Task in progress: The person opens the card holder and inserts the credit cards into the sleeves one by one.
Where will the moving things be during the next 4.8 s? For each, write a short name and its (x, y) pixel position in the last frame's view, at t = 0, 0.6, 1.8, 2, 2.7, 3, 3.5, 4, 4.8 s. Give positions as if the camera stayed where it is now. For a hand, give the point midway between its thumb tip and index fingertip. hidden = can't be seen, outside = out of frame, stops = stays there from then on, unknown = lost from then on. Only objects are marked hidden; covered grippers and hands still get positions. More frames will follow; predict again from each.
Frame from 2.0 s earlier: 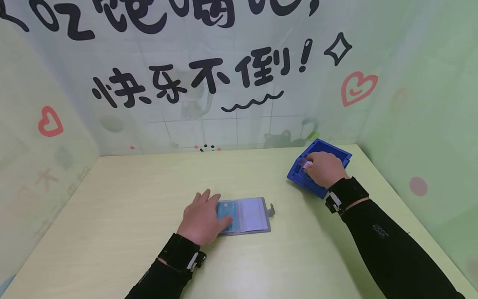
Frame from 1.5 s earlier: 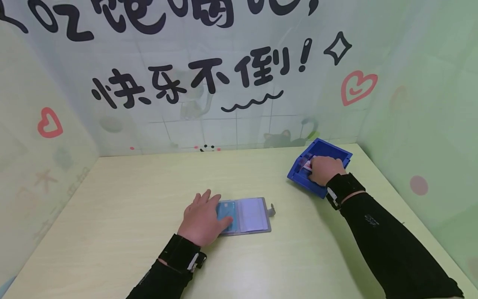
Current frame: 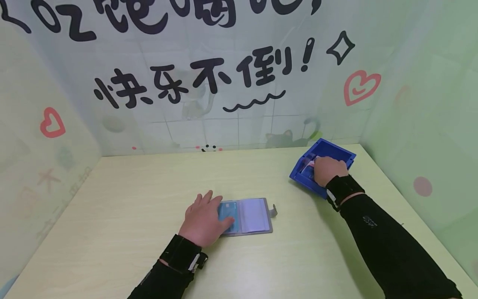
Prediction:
blue credit card: hidden hidden (268, 182) (256, 192) (244, 199) (236, 203) (233, 211) (235, 214) (242, 215)
right hand: (312, 171) (310, 168) (271, 176) (260, 185) (251, 191) (255, 190) (257, 201) stops

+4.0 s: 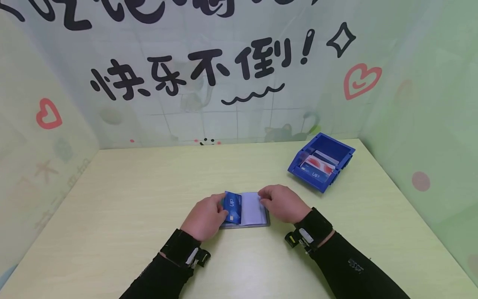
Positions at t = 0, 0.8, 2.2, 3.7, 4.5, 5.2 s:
blue credit card: (232, 208) (239, 209) (250, 209) (251, 210) (249, 211) (252, 208)
left hand: (224, 200) (231, 204) (243, 211) (234, 207) (227, 208) (227, 210)
right hand: (256, 197) (257, 196) (257, 193) (249, 206) (247, 208) (248, 190)

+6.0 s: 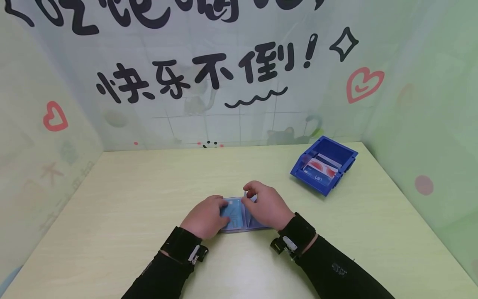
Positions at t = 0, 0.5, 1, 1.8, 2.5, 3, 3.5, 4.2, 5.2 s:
blue credit card: (317, 176) (317, 176) (317, 176) (317, 176) (317, 176) (317, 176) (317, 176) (308, 172) (308, 169)
right hand: (240, 192) (235, 197) (235, 205) (234, 207) (253, 184) (303, 161) (308, 165) (312, 171) (314, 168)

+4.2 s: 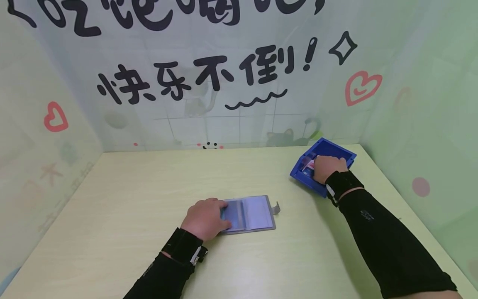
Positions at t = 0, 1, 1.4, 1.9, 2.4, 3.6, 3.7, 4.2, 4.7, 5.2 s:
blue credit card: (308, 173) (308, 171) (310, 169) (314, 162) (303, 163) (254, 208) (254, 208) (251, 210) (251, 214) (245, 213)
right hand: (311, 172) (313, 170) (313, 171) (316, 163) (303, 158) (252, 198) (252, 198) (251, 200) (252, 202) (248, 203)

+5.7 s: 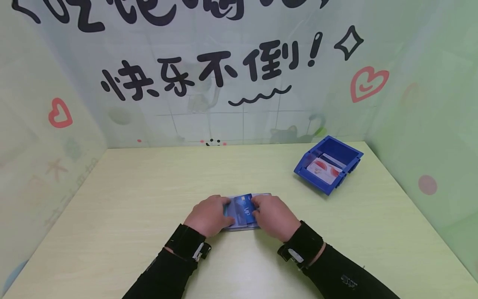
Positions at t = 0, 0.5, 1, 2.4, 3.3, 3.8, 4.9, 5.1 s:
blue credit card: (244, 210) (239, 211) (236, 211) (234, 211) (232, 209) (234, 208) hidden hidden
left hand: (230, 208) (231, 208) (230, 209) (228, 197) (225, 193) (227, 191) (241, 195) (246, 199)
right hand: (247, 207) (244, 210) (240, 212) (238, 215) (254, 196) (262, 200) (256, 201) (256, 201)

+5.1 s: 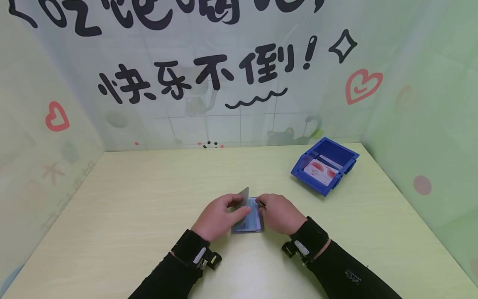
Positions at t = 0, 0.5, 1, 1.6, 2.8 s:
left hand: (243, 201) (243, 212) (244, 215) (245, 214) (246, 212)
right hand: (254, 203) (254, 203) (250, 209) (251, 211) (249, 217)

